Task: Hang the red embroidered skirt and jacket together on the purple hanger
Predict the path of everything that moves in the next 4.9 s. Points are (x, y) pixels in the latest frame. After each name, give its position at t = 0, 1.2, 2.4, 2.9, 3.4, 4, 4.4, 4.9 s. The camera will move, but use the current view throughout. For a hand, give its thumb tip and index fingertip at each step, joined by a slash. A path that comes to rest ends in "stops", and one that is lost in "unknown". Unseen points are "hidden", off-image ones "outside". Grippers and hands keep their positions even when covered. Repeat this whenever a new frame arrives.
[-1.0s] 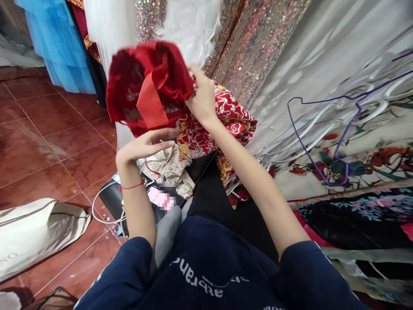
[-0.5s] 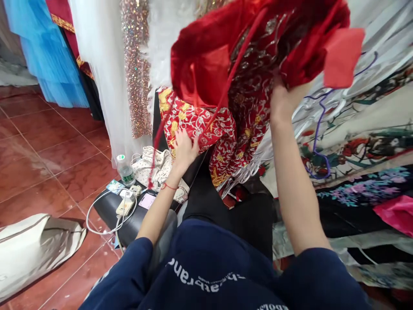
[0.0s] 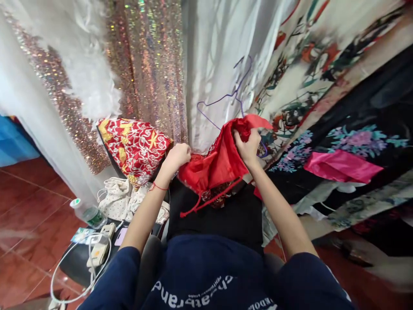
red embroidered skirt: (218, 165) (221, 173) (230, 171) (226, 173) (227, 166) (228, 166) (227, 165) (235, 167)
purple wire hanger: (231, 102) (231, 102) (231, 102) (231, 102) (237, 101) (235, 101) (234, 101) (243, 94)
left hand: (195, 148)/(193, 151) (212, 144)/(211, 149) unknown
right hand: (235, 132)/(237, 126) (242, 169)/(237, 151) (250, 177)/(247, 165) (270, 160)/(269, 162) (281, 147)/(274, 149) (281, 129)/(271, 131) (251, 120)/(248, 122) (258, 123)/(257, 125)

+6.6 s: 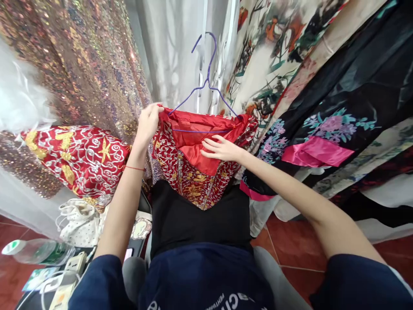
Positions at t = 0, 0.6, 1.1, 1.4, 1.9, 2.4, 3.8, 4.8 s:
red embroidered skirt: (201, 164) (200, 150) (202, 149) (205, 151) (206, 153) (205, 149) (206, 148) (207, 153)
right hand: (211, 148)/(202, 151) (179, 111)/(176, 107) (175, 108)/(175, 111) (177, 107)/(177, 110) (176, 106)/(178, 111) (178, 105)/(177, 110) (174, 147)/(171, 146) (174, 149)/(171, 152)

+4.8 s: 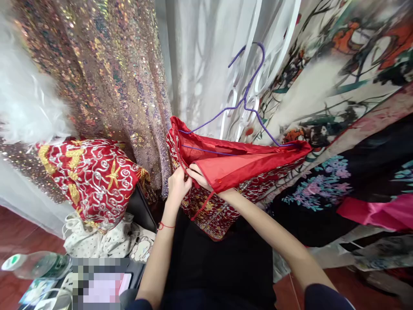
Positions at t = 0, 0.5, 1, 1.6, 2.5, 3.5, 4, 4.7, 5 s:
left hand: (188, 177)/(188, 174) (190, 183)/(191, 189) (184, 126)/(177, 127) (168, 108)/(170, 122) (189, 165)/(189, 163) (190, 157)/(182, 155) (185, 172)/(181, 170) (193, 166)/(193, 165) (177, 150)/(181, 152)
right hand: (191, 173)/(187, 174) (202, 134)/(199, 136) (261, 141)/(266, 132) (319, 115)/(310, 141) (193, 153)/(193, 156) (194, 158)/(194, 161) (195, 160)/(198, 162) (196, 163)/(194, 165) (215, 141)/(211, 145)

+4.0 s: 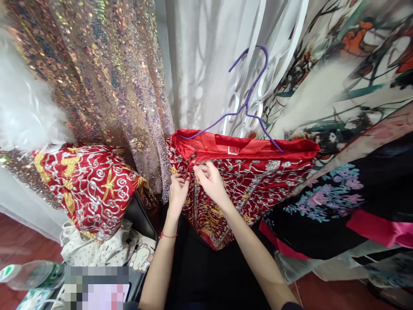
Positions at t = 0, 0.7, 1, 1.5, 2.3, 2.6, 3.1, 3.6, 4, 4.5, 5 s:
red embroidered skirt: (232, 188) (234, 184) (233, 186) (232, 189) (232, 189) (232, 189) (243, 193) (234, 192) (234, 192) (235, 196) (228, 212)
left hand: (185, 177)/(180, 174) (193, 172)/(193, 171) (176, 156)/(180, 158) (193, 157)/(192, 159) (181, 150)/(180, 151) (174, 148)/(172, 148) (192, 140)/(194, 138) (193, 154)/(194, 158) (182, 149)/(181, 149) (178, 149)/(179, 145) (140, 195)/(148, 192)
right hand: (194, 166)/(198, 168) (196, 170)/(194, 171) (216, 147)/(211, 150) (204, 160)/(198, 160) (211, 149)/(206, 151) (231, 151)/(222, 148) (196, 150)/(193, 141) (212, 156)/(213, 155) (208, 165)/(207, 166) (210, 151)/(206, 136) (198, 136)/(199, 131)

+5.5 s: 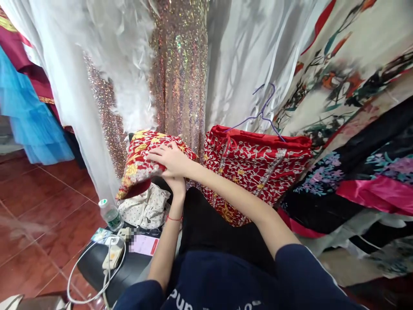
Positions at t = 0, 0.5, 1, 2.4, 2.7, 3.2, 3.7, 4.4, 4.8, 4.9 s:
red and gold embroidered jacket: (154, 162) (191, 140) (215, 167) (196, 157) (197, 160) (196, 157) (200, 156) (200, 157) (204, 160) (208, 159)
left hand: (174, 153)/(164, 151) (178, 123)/(168, 112) (198, 119)/(194, 121) (205, 118)/(207, 117) (215, 124)/(214, 115) (201, 121)/(199, 121) (231, 107)/(221, 111) (226, 115)/(224, 112) (238, 125)/(233, 128) (243, 121)/(237, 127)
right hand: (156, 172)/(147, 159) (211, 98)/(209, 105) (228, 108)/(219, 116) (223, 111)/(222, 113) (223, 128)/(220, 129) (227, 142)/(225, 148) (217, 126)/(214, 125) (230, 118)/(227, 115) (283, 118)/(281, 124) (274, 130)/(274, 135)

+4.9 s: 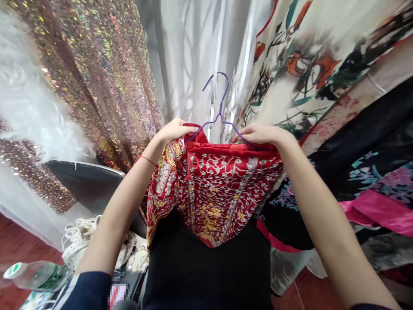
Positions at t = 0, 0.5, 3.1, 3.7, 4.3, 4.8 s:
red embroidered skirt: (221, 189) (221, 189) (221, 189) (221, 189) (221, 189) (241, 202)
red and gold embroidered jacket: (166, 181) (171, 184) (172, 180) (163, 172) (188, 166) (200, 178)
left hand: (198, 131)/(194, 137) (207, 131)/(200, 132) unknown
right hand: (237, 139)/(238, 144) (230, 151)/(234, 154) (267, 149)/(268, 157) (275, 145)/(268, 148) (307, 161)/(299, 161) (310, 173)/(294, 171)

